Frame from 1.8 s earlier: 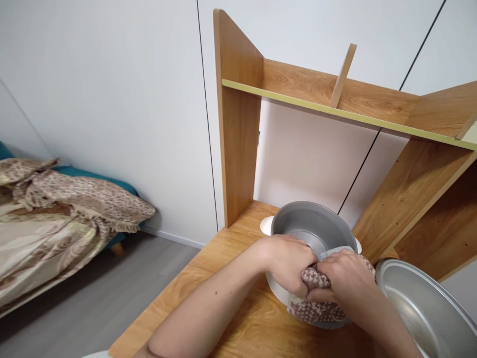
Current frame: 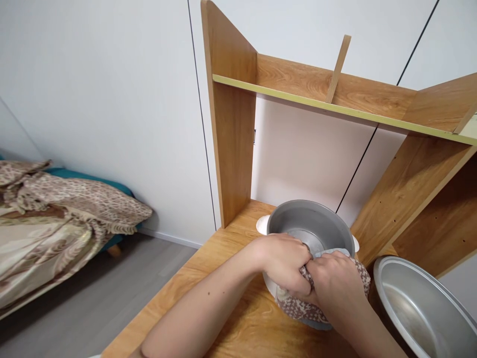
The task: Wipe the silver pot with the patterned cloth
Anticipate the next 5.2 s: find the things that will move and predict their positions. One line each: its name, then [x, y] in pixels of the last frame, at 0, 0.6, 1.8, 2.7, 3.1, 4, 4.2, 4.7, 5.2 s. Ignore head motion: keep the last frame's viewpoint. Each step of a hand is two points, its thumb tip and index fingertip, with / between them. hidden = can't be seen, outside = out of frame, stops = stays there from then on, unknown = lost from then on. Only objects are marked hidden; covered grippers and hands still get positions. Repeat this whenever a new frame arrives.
left hand: [305, 298]/[289, 282] [304, 297]/[290, 279] [303, 294]/[290, 279] [311, 314]/[288, 283] [314, 309]/[288, 285] [315, 315]/[287, 281] [315, 315]/[287, 276] [312, 317]/[287, 277] [313, 319]/[288, 278]

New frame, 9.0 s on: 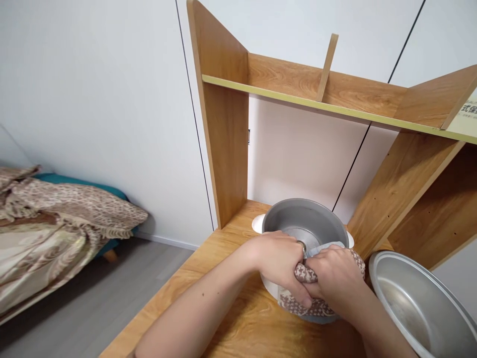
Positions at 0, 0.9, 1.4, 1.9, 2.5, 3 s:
right hand: [296, 287]/[313, 279] [300, 284]/[307, 280] [305, 277]/[307, 278] [297, 289]/[314, 283] [307, 286]/[307, 280] [307, 279]/[307, 280]

